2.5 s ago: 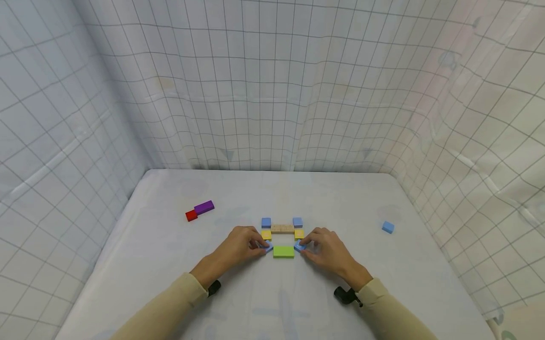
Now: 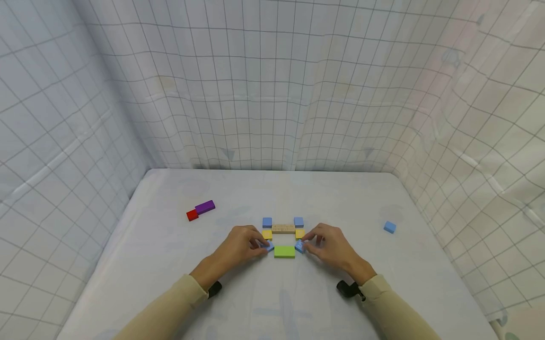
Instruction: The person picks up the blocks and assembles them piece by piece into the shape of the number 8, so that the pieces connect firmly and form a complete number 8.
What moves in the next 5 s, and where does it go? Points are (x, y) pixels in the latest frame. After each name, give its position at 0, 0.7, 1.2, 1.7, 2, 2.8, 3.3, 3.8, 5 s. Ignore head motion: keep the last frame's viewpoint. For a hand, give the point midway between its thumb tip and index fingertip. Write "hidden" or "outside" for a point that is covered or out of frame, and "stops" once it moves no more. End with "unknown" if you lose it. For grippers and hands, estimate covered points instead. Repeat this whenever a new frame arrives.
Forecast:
light blue square block: (390, 227) (390, 227) (390, 227) (390, 227) (390, 227) (390, 227) (390, 226) (391, 226) (345, 219)
left hand: (259, 248) (255, 234) (254, 235) (255, 235) (255, 235) (256, 223) stops
right hand: (295, 244) (294, 234) (294, 235) (294, 235) (294, 235) (312, 226) (348, 217) (376, 222) (337, 219)

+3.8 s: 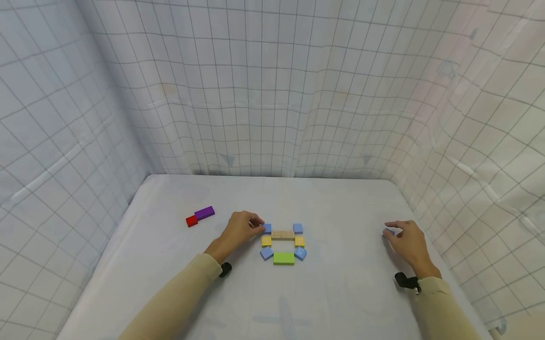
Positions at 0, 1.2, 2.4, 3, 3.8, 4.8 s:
light blue square block: (389, 232) (344, 225) (307, 215) (298, 217) stops
right hand: (375, 228) (336, 225) (300, 215) (291, 215) stops

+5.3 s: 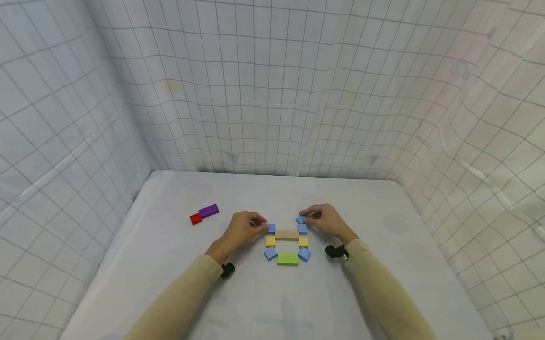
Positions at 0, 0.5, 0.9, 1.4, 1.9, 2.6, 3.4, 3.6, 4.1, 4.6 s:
red square block: (196, 218) (196, 218) (196, 218) (198, 220) (210, 227) (235, 227) (257, 220) (261, 217) (268, 218) (271, 218)
left hand: (259, 226) (229, 215) (198, 213) (191, 221) (202, 231) (225, 229) (249, 219) (254, 216) (260, 214) (262, 214)

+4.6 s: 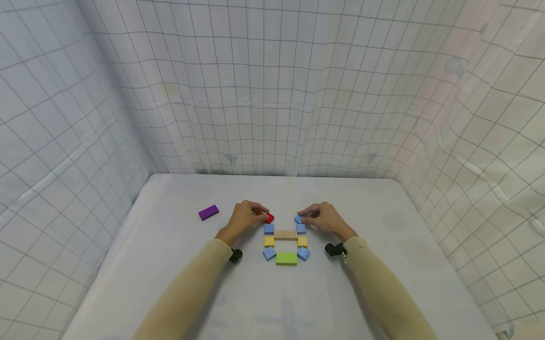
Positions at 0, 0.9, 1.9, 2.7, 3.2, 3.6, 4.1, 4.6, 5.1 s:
purple rectangular block: (209, 212) (209, 212) (209, 212) (210, 212) (210, 211) (212, 210) (221, 209) (228, 209) (238, 208)
left hand: (260, 215) (261, 216) (237, 204) (203, 205) (203, 211) (204, 212) (213, 210) (220, 209) (230, 208)

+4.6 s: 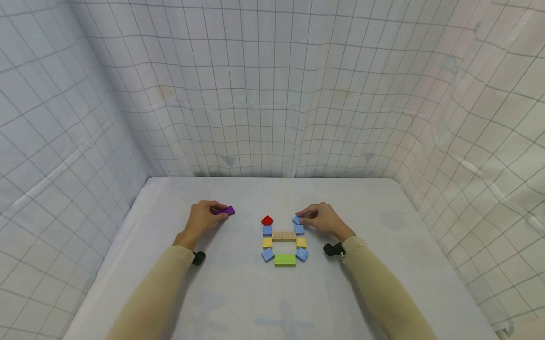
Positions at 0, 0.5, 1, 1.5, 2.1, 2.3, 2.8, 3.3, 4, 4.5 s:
purple rectangular block: (226, 212) (235, 210) (248, 209) (259, 207) (273, 210) (276, 211) (280, 214) (283, 216) stops
left hand: (218, 211) (227, 210) (240, 209) (251, 207) (264, 208) (267, 209) (272, 211) (274, 213) (275, 214) (266, 211)

